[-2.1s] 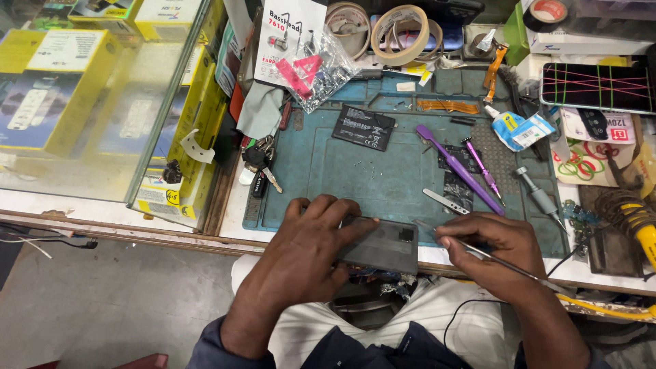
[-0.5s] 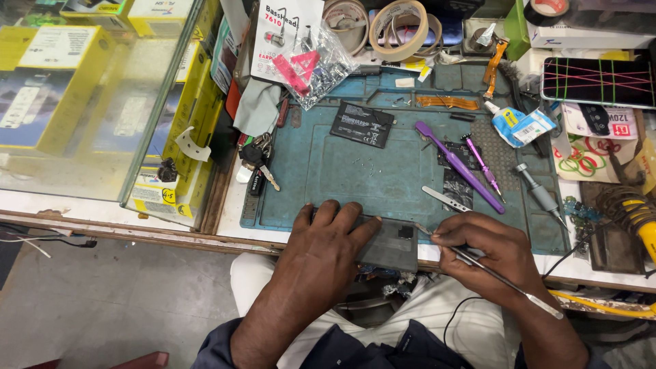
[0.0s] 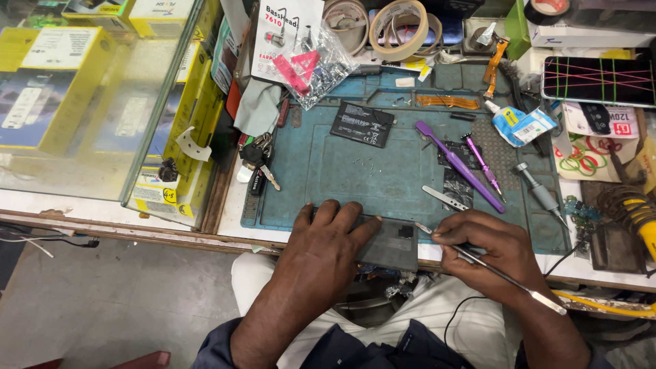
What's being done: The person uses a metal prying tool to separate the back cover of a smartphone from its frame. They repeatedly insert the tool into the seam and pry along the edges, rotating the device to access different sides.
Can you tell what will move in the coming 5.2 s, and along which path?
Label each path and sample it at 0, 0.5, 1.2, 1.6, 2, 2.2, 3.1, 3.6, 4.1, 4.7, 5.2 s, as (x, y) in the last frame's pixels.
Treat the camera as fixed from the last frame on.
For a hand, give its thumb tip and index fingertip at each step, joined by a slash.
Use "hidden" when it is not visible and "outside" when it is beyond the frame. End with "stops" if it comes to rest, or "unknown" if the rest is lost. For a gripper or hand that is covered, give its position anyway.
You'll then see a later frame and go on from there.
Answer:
thin metal prying tool: (491, 269) (491, 266) (491, 263) (490, 260) (491, 262) (485, 258) (485, 259) (490, 261) (469, 251) (436, 243) (463, 246)
left hand: (354, 258)/(374, 221) (352, 255)/(374, 221) (352, 258)/(374, 221) (355, 260)/(375, 222) (353, 260)/(375, 221) (354, 259)/(376, 221) (351, 258)/(374, 221) (350, 260)/(374, 222) (350, 265)/(375, 223) (355, 271)/(371, 222) (364, 279)/(359, 220)
right hand: (440, 254)/(438, 236) (441, 254)/(437, 238) (443, 257)/(438, 241) (442, 254)/(437, 239) (442, 253)/(438, 239) (440, 253)/(435, 237) (439, 250)/(433, 236) (441, 247)/(438, 236) (424, 229)/(423, 219) (415, 230)/(421, 220) (430, 224)/(435, 217)

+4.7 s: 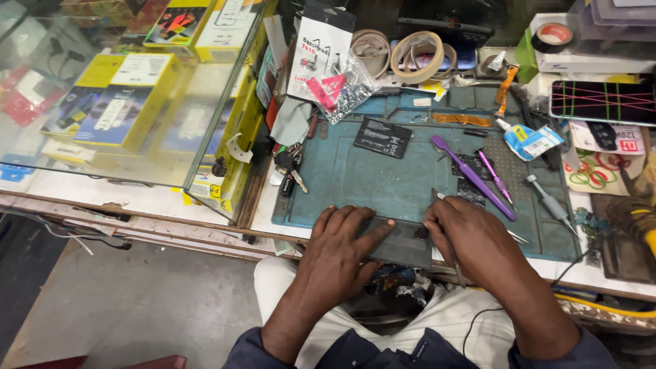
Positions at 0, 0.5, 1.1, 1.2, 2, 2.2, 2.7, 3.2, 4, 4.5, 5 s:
dark gray smartphone: (380, 240) (379, 241) (379, 238) (381, 239) (409, 221) (409, 223) (391, 236) (401, 251) (369, 224) (397, 251) (384, 251)
thin metal prying tool: (450, 244) (475, 246) (469, 246) (471, 246) (492, 253) (492, 260) (490, 247) (474, 244) (481, 246) (489, 228) (486, 236)
left hand: (375, 266)/(391, 220) (384, 272)/(380, 219) (384, 272)/(374, 200) (382, 271)/(374, 198) (383, 247)/(362, 208) (375, 256)/(334, 216) (363, 248)/(362, 229) (404, 264)/(400, 240) (376, 229)/(373, 220) (370, 255)/(373, 228) (378, 248)/(350, 203)
right hand: (430, 232)/(437, 224) (444, 226)/(449, 219) (432, 235)/(449, 225) (426, 245)/(445, 222) (438, 265)/(470, 227) (435, 271)/(473, 235) (442, 250)/(467, 221) (434, 224)/(444, 210) (434, 229)/(445, 221) (441, 210)/(455, 203) (455, 208)/(441, 187)

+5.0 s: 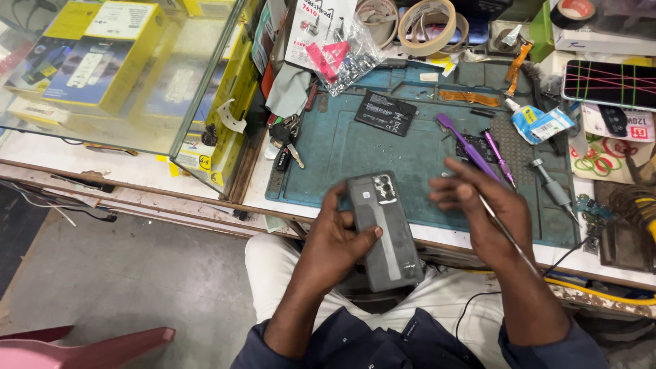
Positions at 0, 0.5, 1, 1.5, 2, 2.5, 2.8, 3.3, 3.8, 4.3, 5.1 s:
dark gray smartphone: (384, 231) (384, 232) (394, 239) (396, 230) (395, 231) (396, 231) (395, 229) (402, 225) (405, 227) stops
thin metal prying tool: (495, 219) (468, 244) (473, 247) (477, 231) (480, 232) (479, 235) (481, 225) (487, 217) (483, 216) stops
left hand: (379, 227)/(350, 179) (380, 226)/(343, 180) (379, 214)/(347, 196) (371, 210)/(359, 182) (373, 211)/(356, 183) (373, 212)/(357, 183) (369, 208)/(358, 178) (398, 246)/(381, 208) (398, 247)/(381, 211) stops
right hand: (464, 188)/(449, 165) (427, 220)/(423, 204) (428, 227)/(426, 215) (430, 220)/(425, 207) (430, 228)/(425, 217) (429, 230)/(422, 218) (429, 218)/(427, 212) (436, 215)/(430, 206) (436, 218)/(428, 210) stops

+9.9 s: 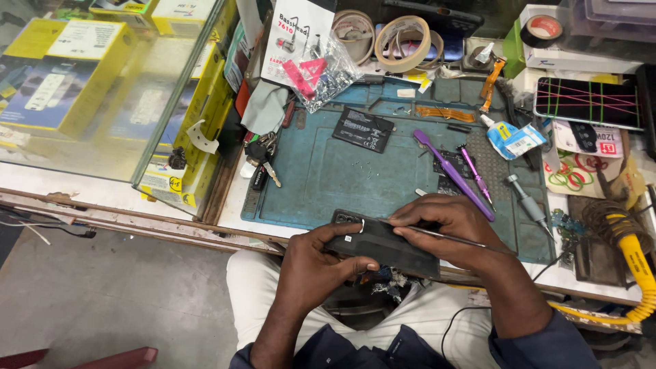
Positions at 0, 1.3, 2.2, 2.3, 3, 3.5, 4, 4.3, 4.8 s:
dark gray smartphone: (383, 245) (384, 251) (389, 257) (387, 258) (391, 253) (394, 253) stops
thin metal prying tool: (450, 237) (419, 239) (466, 245) stops
left hand: (374, 266)/(359, 231) (380, 281)/(365, 248) (376, 286)/(365, 251) (376, 285)/(368, 247) (381, 278)/(366, 230) stops
right hand: (404, 237)/(397, 228) (383, 228)/(388, 220) (417, 233)/(417, 221) (418, 227)/(408, 212) (411, 236)/(406, 225) (418, 246)/(413, 235) stops

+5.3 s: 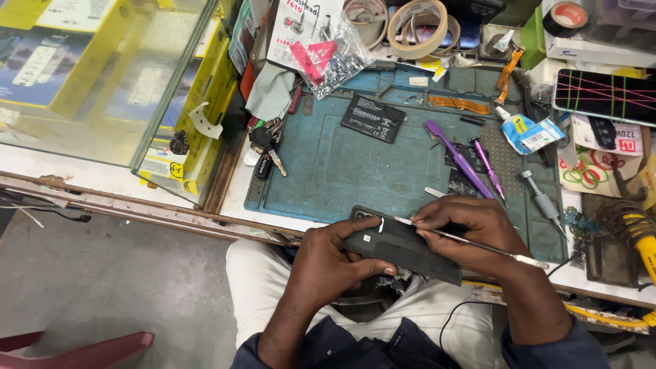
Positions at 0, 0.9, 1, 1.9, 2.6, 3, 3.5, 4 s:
thin metal prying tool: (472, 242) (468, 243) (466, 243) (464, 238) (462, 243) (458, 243) (454, 245) (460, 242)
right hand: (424, 240)/(421, 229) (421, 239)/(418, 228) (421, 240)/(418, 228) (417, 234)/(416, 225) (418, 239)/(413, 228) (416, 237)/(411, 226) (413, 240)/(407, 226) (416, 239)/(413, 227)

